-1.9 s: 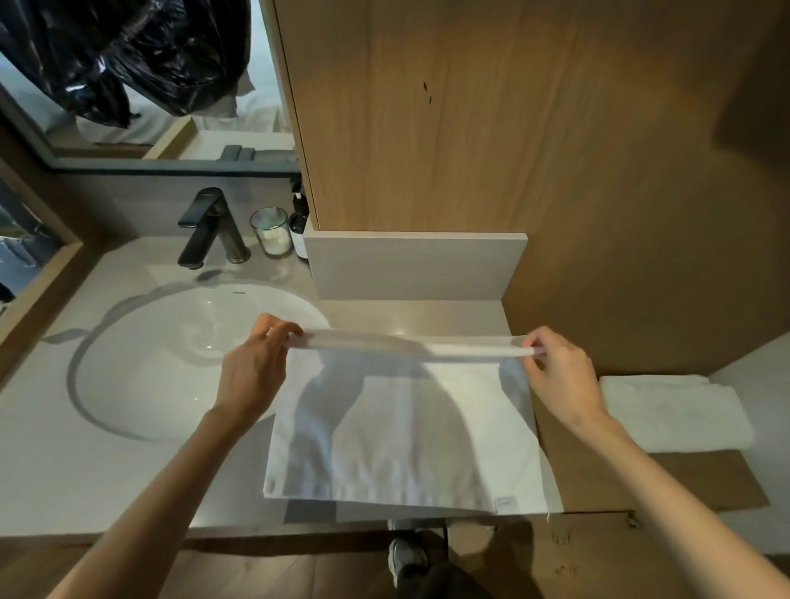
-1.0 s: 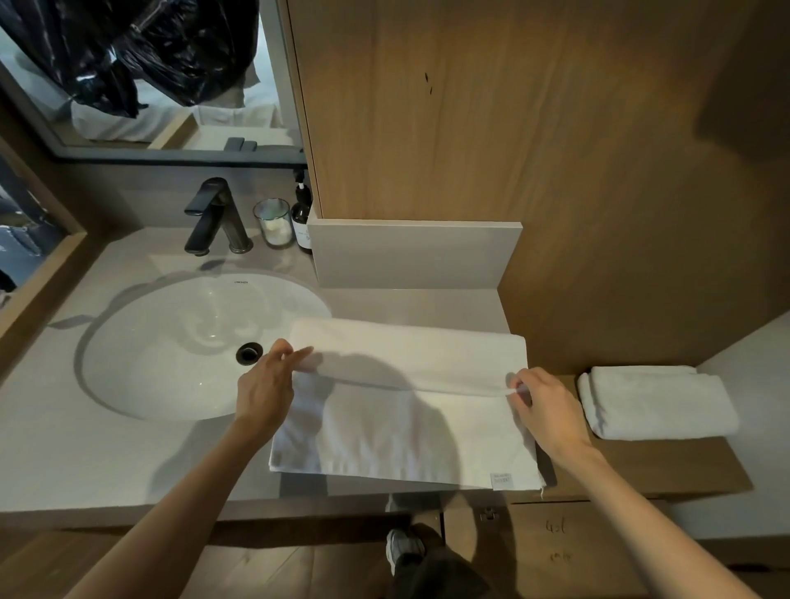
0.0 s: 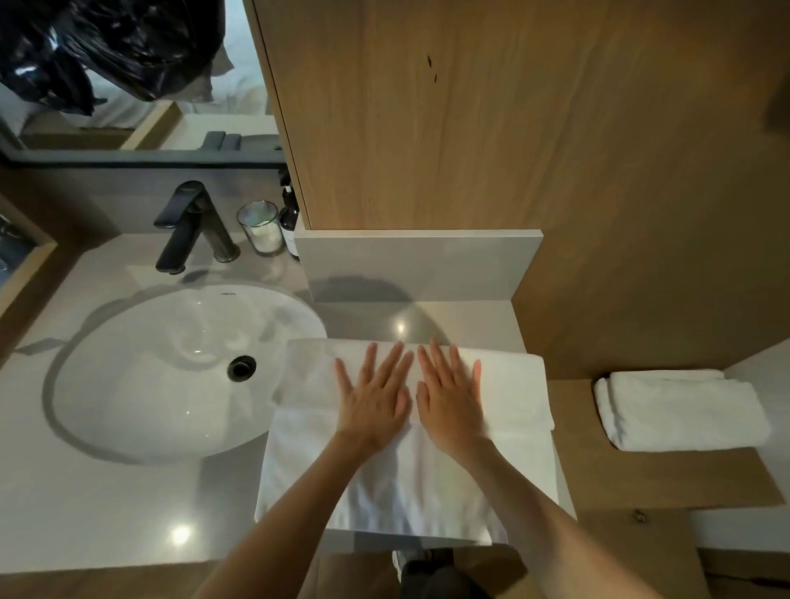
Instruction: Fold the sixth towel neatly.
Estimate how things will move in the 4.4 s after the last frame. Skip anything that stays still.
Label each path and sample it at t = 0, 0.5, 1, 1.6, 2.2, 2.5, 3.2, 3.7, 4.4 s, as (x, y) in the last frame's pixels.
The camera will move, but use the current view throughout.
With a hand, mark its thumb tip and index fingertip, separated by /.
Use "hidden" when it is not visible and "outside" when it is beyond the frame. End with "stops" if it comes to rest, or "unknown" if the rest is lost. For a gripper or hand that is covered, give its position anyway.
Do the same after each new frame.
white hand towel: (411, 435) (416, 436) (413, 436) (419, 422) (419, 454) (414, 454) (414, 452) (416, 454) (418, 519)
left hand: (406, 388)/(407, 349) (358, 379)/(341, 343) (344, 371)/(331, 331) (303, 377)/(304, 362) (304, 494)/(321, 435) (384, 430)/(387, 390) (348, 441)/(340, 399) (337, 445)/(326, 401) (394, 524)/(375, 446)
right hand: (422, 386)/(422, 358) (481, 381)/(483, 347) (486, 384)/(488, 347) (528, 384)/(523, 371) (513, 506)/(518, 485) (443, 419)/(431, 396) (478, 440)/(484, 398) (516, 442)/(542, 416) (544, 469)/(565, 442)

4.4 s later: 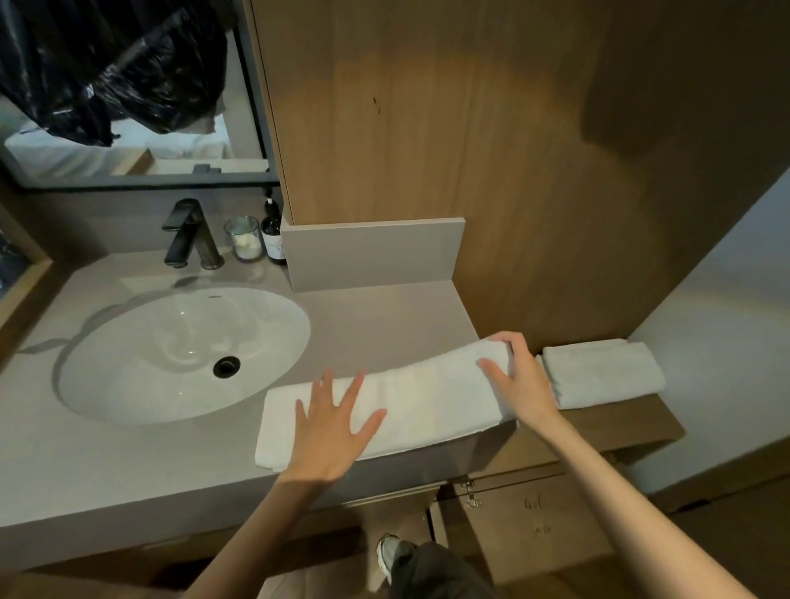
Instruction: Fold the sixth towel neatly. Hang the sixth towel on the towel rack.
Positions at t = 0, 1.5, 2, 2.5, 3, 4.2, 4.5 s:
white hand towel: (397, 408) outside outside outside outside outside hidden

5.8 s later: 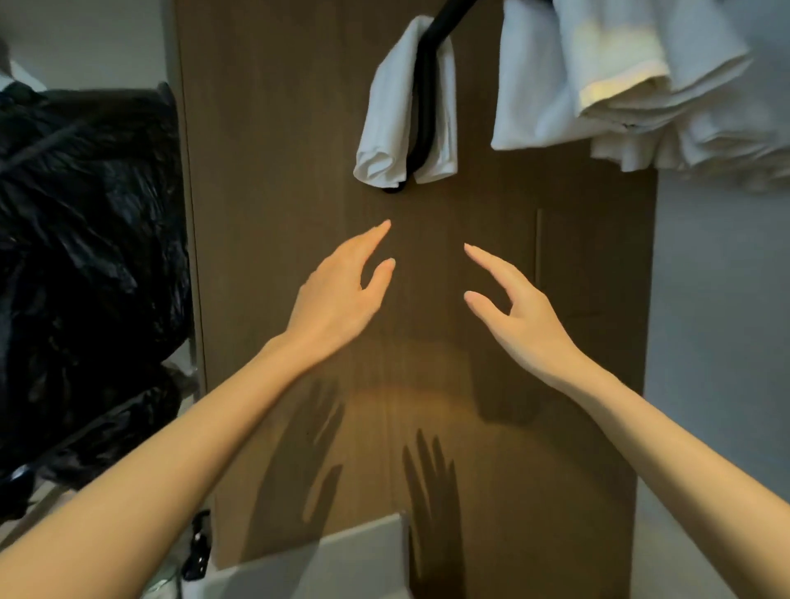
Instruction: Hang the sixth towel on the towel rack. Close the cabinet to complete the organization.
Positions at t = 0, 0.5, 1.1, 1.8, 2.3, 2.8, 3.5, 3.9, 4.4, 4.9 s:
left hand: (392, 258)/(389, 214) (524, 442)/(523, 379) outside outside outside outside outside outside outside outside
right hand: (468, 290)/(465, 242) (667, 503)/(637, 431) outside outside outside outside outside outside outside outside

